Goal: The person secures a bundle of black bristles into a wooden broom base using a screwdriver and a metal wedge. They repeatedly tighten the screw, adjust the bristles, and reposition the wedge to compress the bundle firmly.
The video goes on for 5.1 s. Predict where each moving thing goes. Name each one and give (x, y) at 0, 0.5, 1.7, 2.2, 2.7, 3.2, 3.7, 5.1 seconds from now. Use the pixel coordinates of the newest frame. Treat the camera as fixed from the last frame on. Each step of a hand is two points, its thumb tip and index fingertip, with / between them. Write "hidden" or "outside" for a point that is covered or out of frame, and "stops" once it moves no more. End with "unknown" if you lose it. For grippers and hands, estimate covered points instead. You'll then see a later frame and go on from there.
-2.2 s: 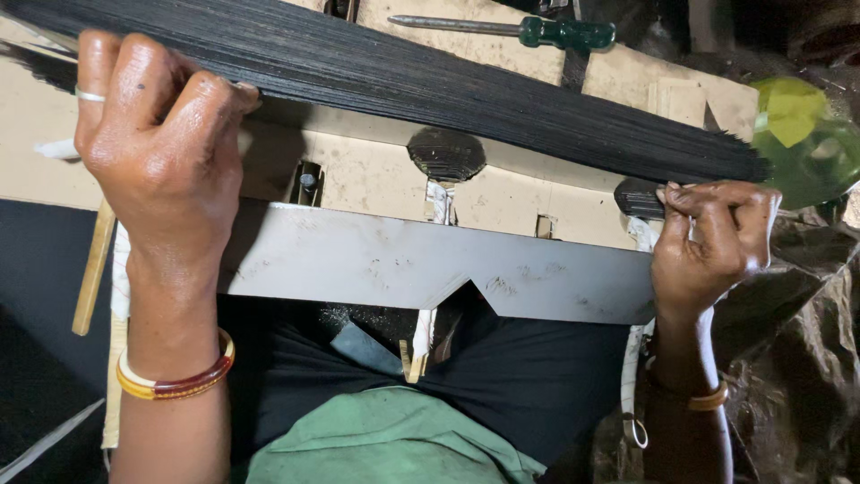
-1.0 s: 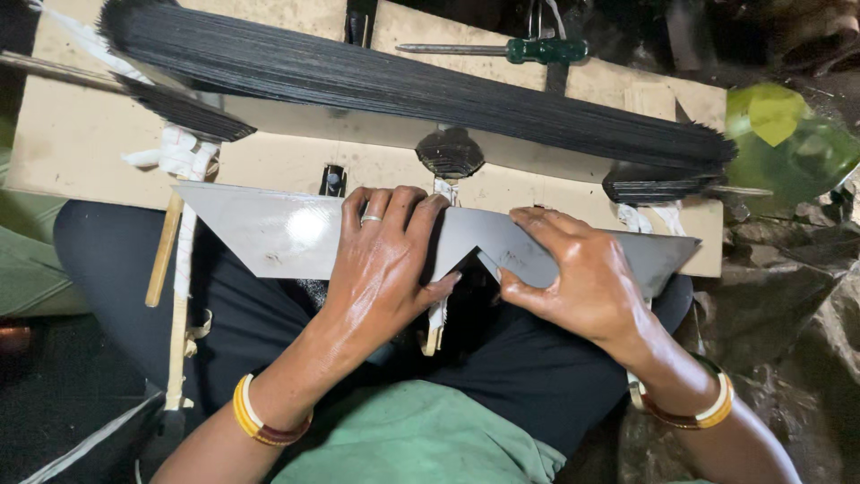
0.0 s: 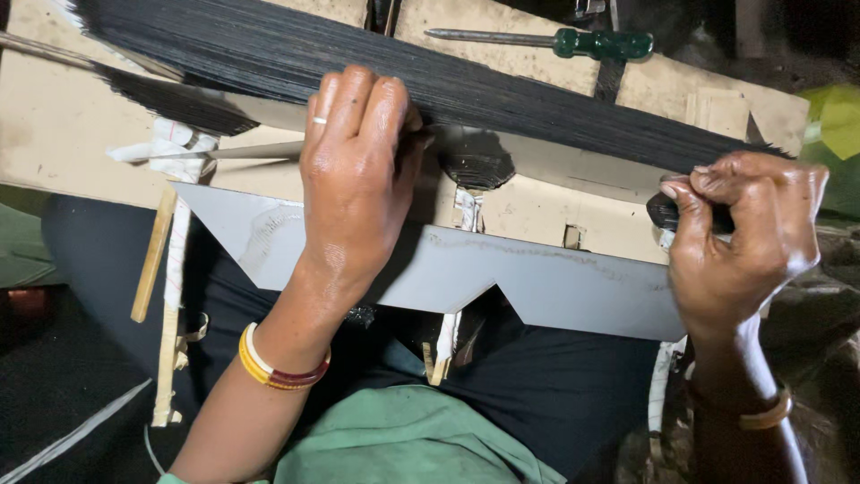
notched grey metal sheet: (484, 159) (462, 164) (487, 131) (479, 142) (485, 146) (495, 145) (495, 138) hidden
left hand: (411, 135)/(399, 125) (377, 128)/(402, 96) (262, 107)/(259, 85) (235, 111)/(223, 122) (220, 107)/(216, 120) (217, 126)/(225, 124) (231, 99)/(231, 114) (443, 295)/(470, 223)
right hand: (680, 176)/(704, 193) (669, 190)/(688, 200) (666, 189)/(685, 182) (620, 179)/(630, 194) (603, 180)/(616, 190) (595, 172)/(609, 184) (588, 165)/(596, 170) (555, 316)/(602, 235)

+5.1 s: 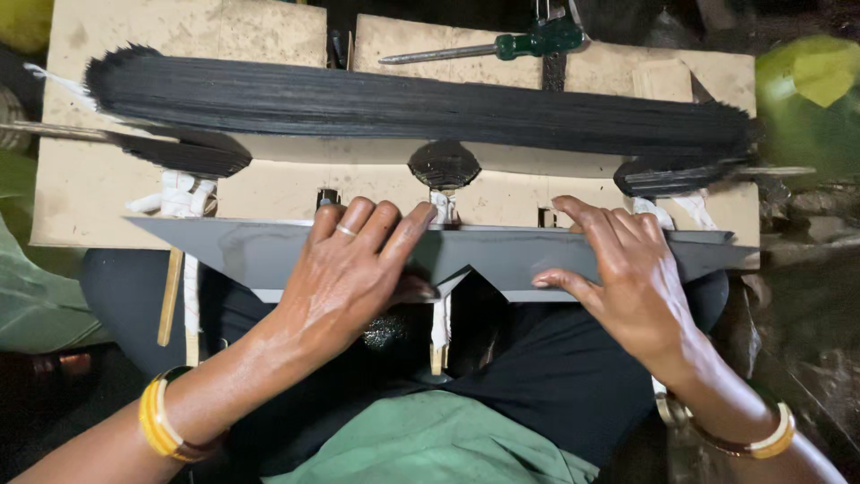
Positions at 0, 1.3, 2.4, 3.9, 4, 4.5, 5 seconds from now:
notched grey metal sheet: (450, 251) (431, 131) (439, 125) (441, 125) (440, 128) (434, 130) (423, 126)
left hand: (418, 281)/(428, 207) (240, 141)/(234, 114) (234, 136)/(226, 117) (209, 149)/(203, 144) (208, 148)/(203, 143) (216, 151)/(212, 144) (202, 131)/(212, 120)
right hand: (534, 288)/(561, 202) (635, 156)/(652, 154) (532, 140)/(552, 143) (537, 126)/(534, 136) (533, 128)/(532, 138) (534, 127)/(530, 139) (547, 133)/(550, 148)

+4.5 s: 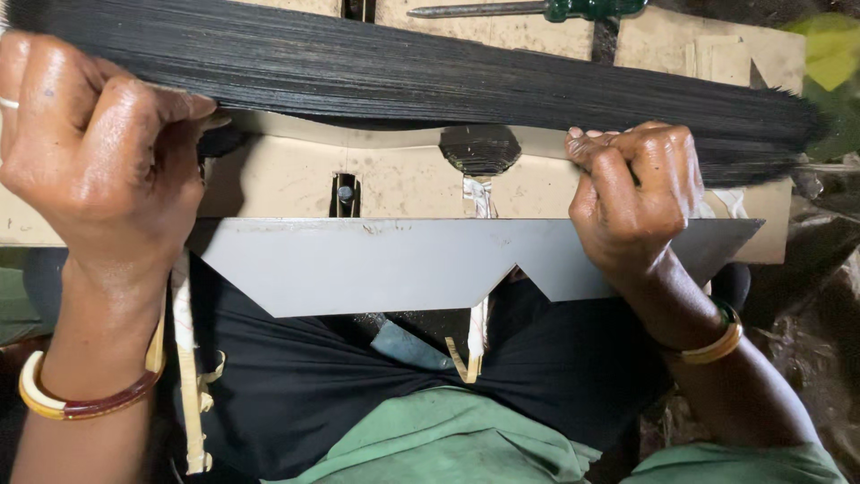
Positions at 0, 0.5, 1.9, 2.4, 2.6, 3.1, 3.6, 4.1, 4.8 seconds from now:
notched grey metal sheet: (464, 125) (448, 120) (483, 92) (486, 85) (498, 94) (513, 102) hidden hidden hidden
notched grey metal sheet: (473, 257) (473, 257) (473, 257) (473, 257) (473, 257) (473, 257) (507, 245) (523, 244) (477, 147)
left hand: (184, 132)/(177, 127) (164, 110)/(176, 100) (181, 71)/(167, 66) (207, 117)/(195, 32) (210, 115)/(198, 37) (225, 106)/(237, 51) (426, 307)/(413, 207) (499, 293)/(483, 184) (402, 124)/(413, 97)
right hand: (584, 132)/(580, 148) (595, 136)/(596, 155) (626, 135)/(616, 152) (635, 144)/(630, 149) (638, 153)/(633, 160) (632, 148)/(624, 145) (528, 272)/(549, 190) (565, 275)/(598, 188) (644, 223)/(647, 178)

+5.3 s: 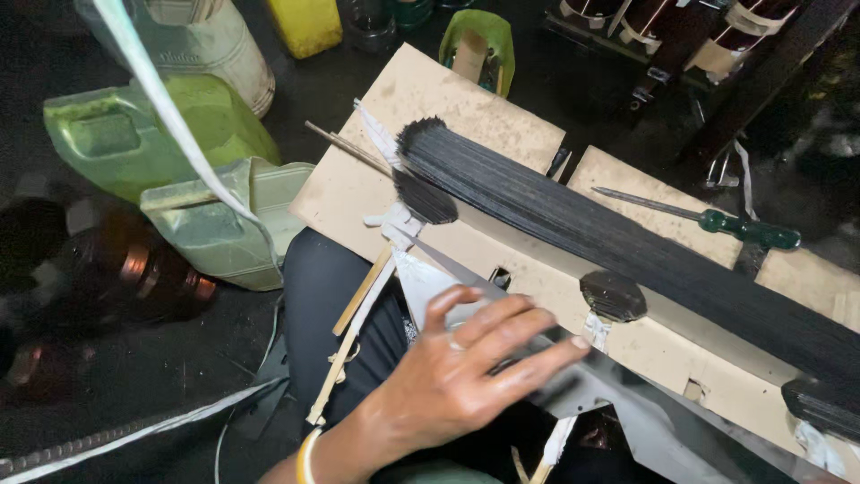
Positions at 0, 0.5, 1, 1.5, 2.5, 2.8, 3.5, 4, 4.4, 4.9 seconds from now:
green-handled screwdriver: (695, 216) (695, 216) (695, 216) (695, 216) (695, 216) (695, 216) (695, 216) (748, 261) (742, 313) (466, 265)
notched grey metal sheet: (618, 383) (613, 296) (596, 286) (596, 286) (594, 288) (593, 287) (584, 295) (587, 309) (586, 311) (576, 315)
left hand: (536, 351)/(574, 333) (379, 188)/(383, 169) (384, 195)/(395, 179) (387, 208)/(402, 191) (393, 186)/(402, 173) (395, 186)/(401, 172) (374, 201)/(389, 185) (391, 217)/(404, 206) (401, 224)/(403, 216) (396, 227)/(400, 215)
right hand: (725, 413)/(739, 369) (676, 412)/(702, 344) (633, 382)/(644, 298) (627, 376)/(635, 297) (626, 373)/(634, 295) (617, 374)/(620, 295) (683, 310)/(702, 237) (746, 278)/(750, 248) outside/(840, 297) (435, 227)/(451, 255)

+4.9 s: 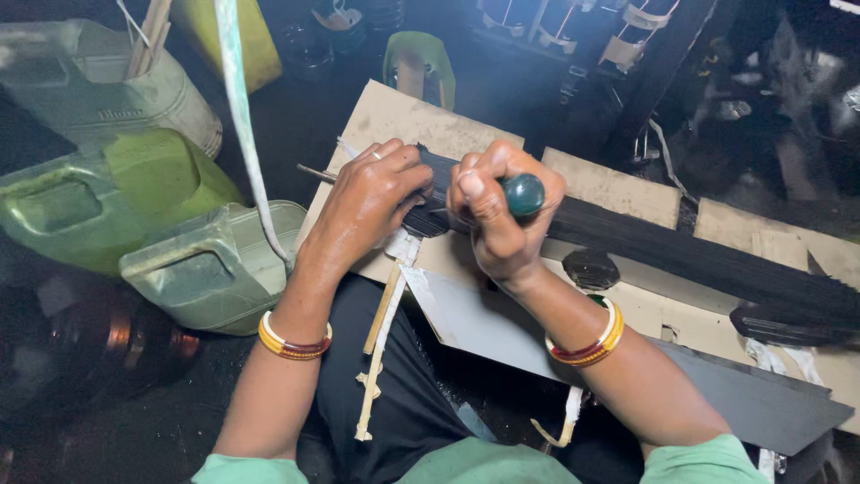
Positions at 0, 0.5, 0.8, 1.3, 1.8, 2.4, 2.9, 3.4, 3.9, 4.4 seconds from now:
green-handled screwdriver: (500, 202) (446, 221) (425, 261) (416, 263) (419, 268) (407, 271) (441, 231) (601, 120) (584, 191) (584, 191)
notched grey metal sheet: (587, 251) (580, 238) (600, 231) (594, 232) (597, 235) (601, 234) (600, 251) (588, 248) (572, 244) hidden
left hand: (418, 200)/(423, 186) (412, 192)/(418, 182) (415, 192)/(426, 179) (406, 205)/(417, 183) (406, 192)/(419, 178) (415, 183)/(421, 170) (414, 194)/(405, 188) (406, 183)/(404, 186) (401, 192)/(409, 187) (416, 223)/(435, 190)
right hand: (474, 170)/(484, 199) (403, 197)/(428, 229) (351, 272)/(404, 270) (344, 288)/(397, 274) (346, 281)/(401, 278) (339, 277)/(401, 278) (399, 196)/(413, 214) (587, 142)/(604, 117) (674, 190)/(705, 120) (621, 252)/(638, 207)

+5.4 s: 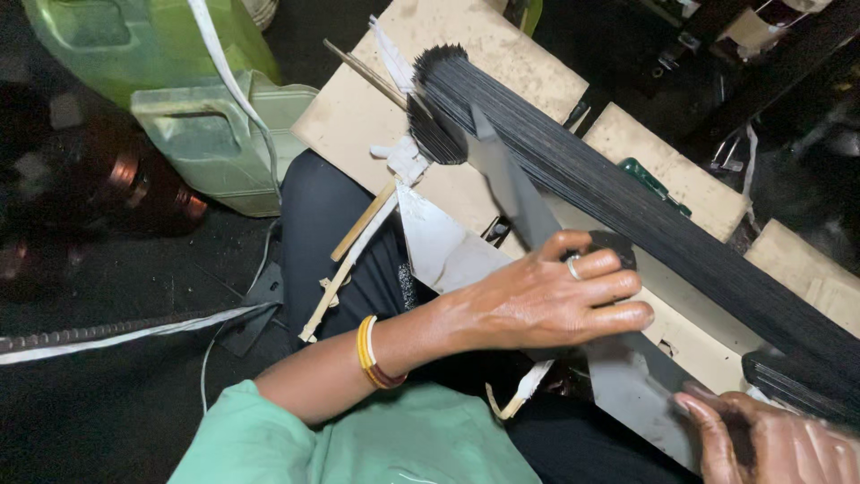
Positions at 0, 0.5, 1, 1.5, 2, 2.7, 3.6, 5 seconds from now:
notched grey metal sheet: (605, 316) (615, 246) (633, 236) (626, 235) (619, 243) (609, 253) (613, 254) (589, 249)
left hand: (616, 316)/(645, 314) (571, 221)/(601, 209) (555, 205)/(566, 200) (553, 210)/(568, 204) (559, 213)/(569, 207) (566, 233)/(581, 217) (578, 234)/(591, 227) (584, 231)/(582, 214)
right hand: (689, 403)/(729, 402) (675, 309)/(708, 294) (667, 272)/(690, 288) (658, 273)/(686, 284) (686, 281)/(687, 307) (680, 285)/(686, 304) (659, 280)/(681, 293) outside

